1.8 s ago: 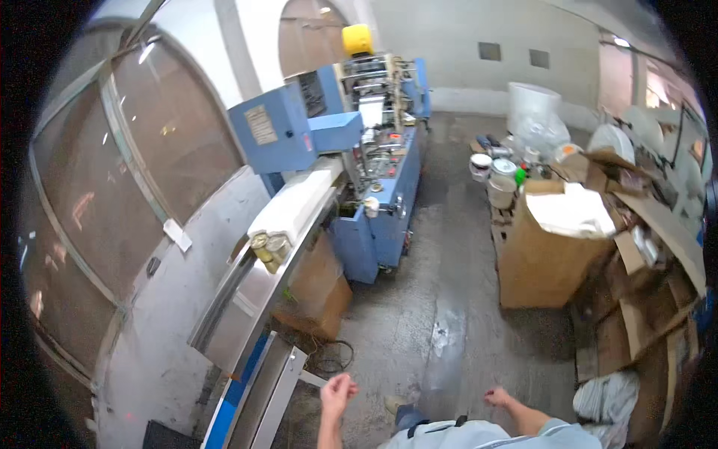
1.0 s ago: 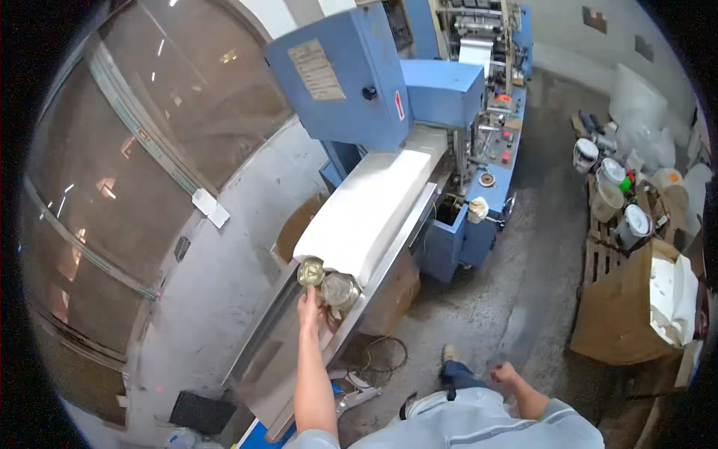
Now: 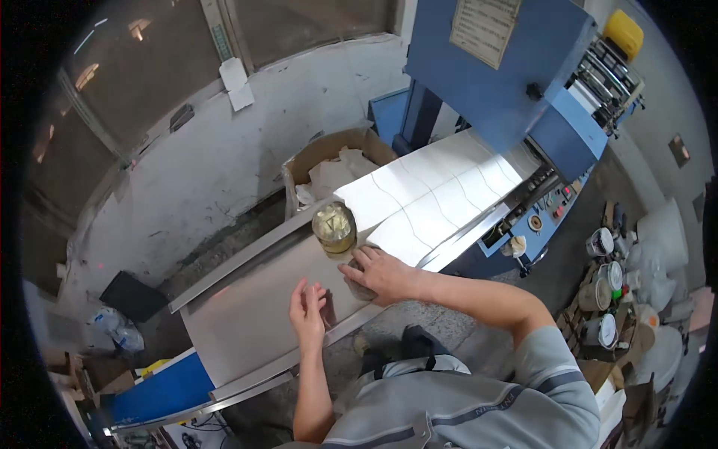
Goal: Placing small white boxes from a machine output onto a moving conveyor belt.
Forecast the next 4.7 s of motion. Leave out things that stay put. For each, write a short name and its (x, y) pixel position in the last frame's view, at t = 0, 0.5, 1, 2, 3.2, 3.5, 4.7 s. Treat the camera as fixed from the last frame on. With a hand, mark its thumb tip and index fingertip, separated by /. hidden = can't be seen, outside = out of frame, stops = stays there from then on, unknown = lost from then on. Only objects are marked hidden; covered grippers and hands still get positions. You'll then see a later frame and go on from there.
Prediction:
tape-wrapped silvery cylinder weight: (362, 277) (452, 264) (464, 280) (426, 293) (458, 269) (458, 267) (484, 259)
white napkin stack: (393, 238) (393, 238) (386, 242) (249, 337) stops
white napkin stack: (424, 219) (424, 219) (424, 219) (424, 219) (327, 294) (299, 313) (285, 320)
white napkin stack: (452, 201) (452, 201) (452, 201) (452, 201) (452, 201) (452, 201) (434, 217)
left hand: (311, 289)/(308, 280) (389, 242)/(378, 247) (402, 247)/(376, 234) (238, 332)/(227, 319) (315, 313)/(306, 290) (343, 295)/(331, 274) (433, 229)/(404, 213)
right hand: (377, 292)/(348, 266) (479, 271)/(456, 226) (489, 274)/(455, 247) (446, 281)/(423, 257) (480, 252)/(446, 241) (478, 252)/(450, 238) (503, 241)/(468, 232)

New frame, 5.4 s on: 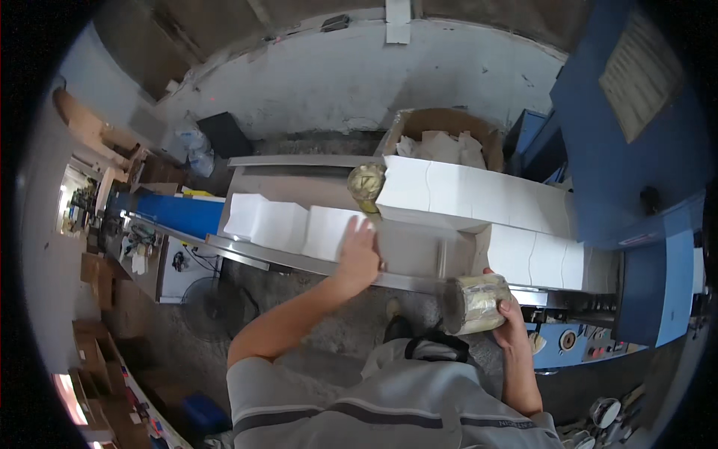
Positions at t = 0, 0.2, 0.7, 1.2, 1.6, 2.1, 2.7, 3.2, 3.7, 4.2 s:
tape-wrapped silvery cylinder weight: (477, 304) (470, 305) (514, 335) (486, 313) (502, 312) (503, 315) (532, 341) (519, 329) (514, 323) (515, 335)
white napkin stack: (508, 253) (508, 253) (520, 245) (461, 247) (381, 238) (364, 232) stops
white napkin stack: (549, 262) (549, 262) (549, 262) (549, 262) (549, 262) (549, 262) (549, 253) (472, 249) (428, 243) (411, 237)
left hand: (379, 258)/(375, 240) (393, 262)/(385, 253) (520, 265)/(494, 231) (436, 254)/(437, 238) (426, 252)/(431, 232) (481, 266)/(470, 261) (547, 270)/(524, 242) (452, 258)/(447, 239) (461, 282)/(458, 269) (478, 290)/(467, 273)
right hand: (505, 304)/(490, 274) (502, 304)/(485, 278) (555, 343)/(538, 308) (525, 317)/(509, 288) (536, 315)/(520, 285) (540, 321)/(522, 290) (569, 348)/(555, 316) (555, 336)/(541, 301) (551, 331)/(529, 298) (551, 344)/(539, 312)

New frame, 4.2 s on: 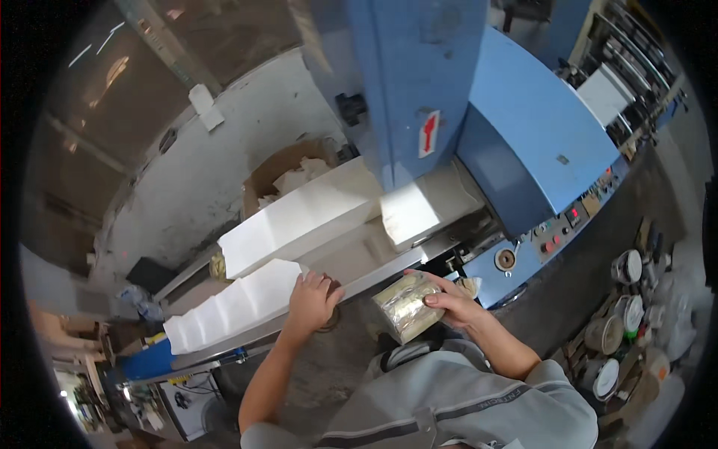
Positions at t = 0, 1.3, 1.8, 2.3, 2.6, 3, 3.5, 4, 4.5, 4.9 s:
tape-wrapped silvery cylinder weight: (409, 306) (437, 302) (379, 237) (406, 223) stops
white napkin stack: (405, 213) (409, 204) (310, 267) (304, 295) (348, 327) (384, 376) (312, 424) (165, 447) (133, 423) (120, 376)
left hand: (346, 292)/(335, 284) (410, 220)/(385, 211) (300, 301)/(285, 281) (310, 324)/(306, 290) (342, 335)/(358, 301) (377, 372)/(377, 341) (336, 412)/(328, 381) (215, 424)/(206, 405) (188, 431)/(190, 429) (207, 423)/(213, 425)
right hand: (429, 299)/(410, 275) (462, 293)/(441, 271) (382, 253)/(394, 203) (401, 246)/(402, 214) (417, 296)/(396, 296) (432, 365)/(426, 321) (355, 413)/(353, 359) (215, 414)/(207, 379) (157, 395)/(154, 379) (133, 366)/(136, 358)

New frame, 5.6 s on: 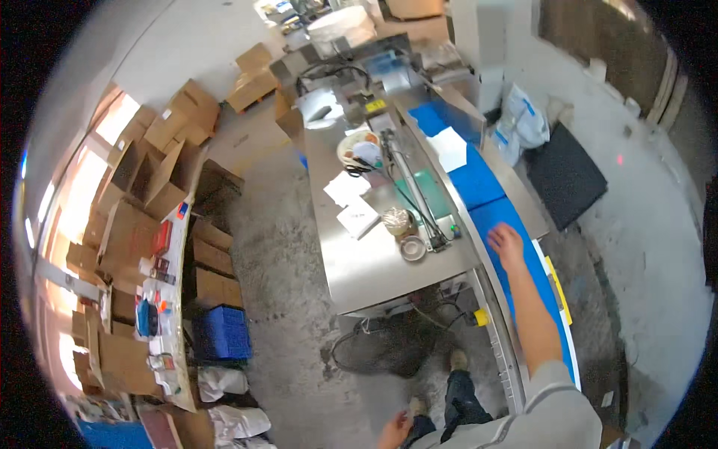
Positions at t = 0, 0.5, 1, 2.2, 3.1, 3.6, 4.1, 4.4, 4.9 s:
white napkin stack: outside outside outside outside outside (510, 196) (454, 130) stops
left hand: (413, 422)/(408, 415) (446, 447)/(445, 443) outside outside/(572, 432) (489, 443)/(491, 407) (439, 388)/(428, 377) (421, 379)/(409, 373) (432, 383)/(422, 372) outside/(500, 446)
right hand: (504, 227)/(501, 224) (547, 431)/(544, 424) unknown

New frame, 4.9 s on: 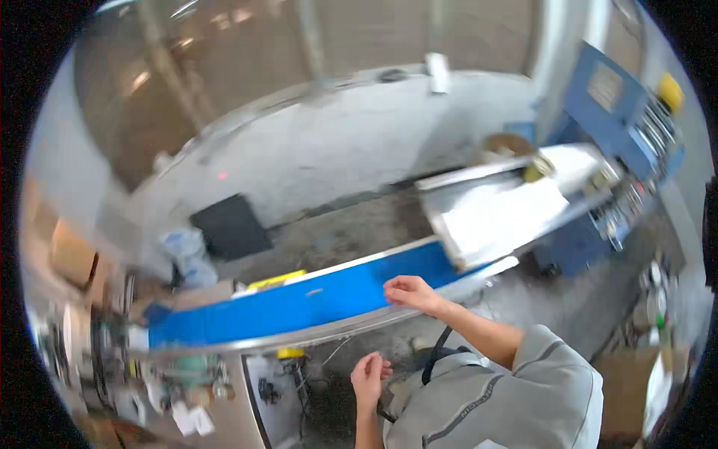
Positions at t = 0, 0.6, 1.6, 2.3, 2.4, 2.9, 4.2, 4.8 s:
white napkin stack: (466, 232) (465, 233) (352, 360) (164, 319) (154, 318) (145, 335) stops
white napkin stack: (549, 196) (546, 199) (515, 212) stops
left hand: (382, 360)/(382, 355) (433, 243)/(438, 251) (349, 366)/(335, 352) (266, 420)/(255, 433) (267, 417)/(257, 434) (275, 418)/(261, 436) (324, 356)/(321, 351) (433, 252)/(429, 260)
right hand: (392, 291)/(388, 289) (560, 194)/(557, 196) (364, 334)/(348, 310) (177, 313)/(182, 307) (166, 316)/(171, 310) (151, 332)/(159, 326) (350, 300)/(350, 298) (548, 192)/(548, 195)

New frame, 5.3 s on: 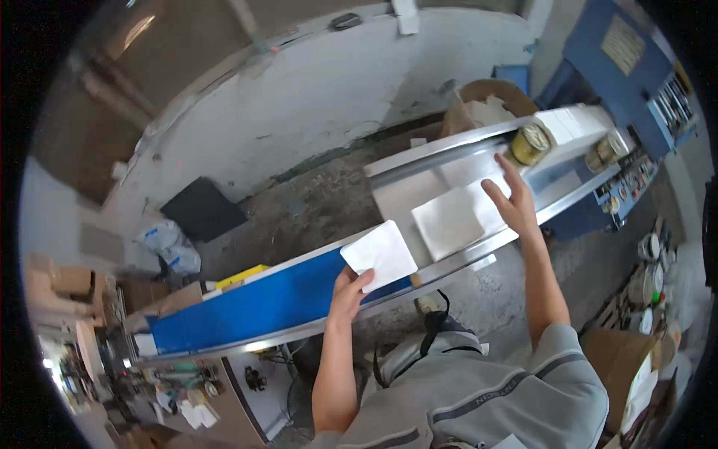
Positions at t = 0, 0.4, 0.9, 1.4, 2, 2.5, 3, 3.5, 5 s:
white napkin stack: (379, 256) (278, 359) (216, 386) (152, 340) (161, 344) stops
white napkin stack: (448, 222) (448, 222) (448, 222) (448, 222) (448, 222) (448, 222) (448, 222) (420, 231) (166, 334)
white napkin stack: (487, 203) (487, 203) (487, 203) (487, 203) (487, 203) (487, 203) (487, 203) (472, 206) (309, 288)
left hand: (371, 273)/(367, 260) (285, 365)/(280, 343) (237, 406)/(238, 398) (263, 410)/(255, 425) (265, 407)/(258, 423) (252, 401)/(245, 403) (328, 302)/(327, 293) (396, 250)/(405, 248) (267, 407)/(270, 408)
right hand: (485, 188)/(494, 164) (291, 313)/(293, 298) (217, 376)/(210, 352) (155, 335)/(158, 329) (169, 326)/(175, 323) (244, 306)/(249, 302) (425, 231)/(423, 218) (482, 213)/(481, 209) (170, 328)/(174, 320)

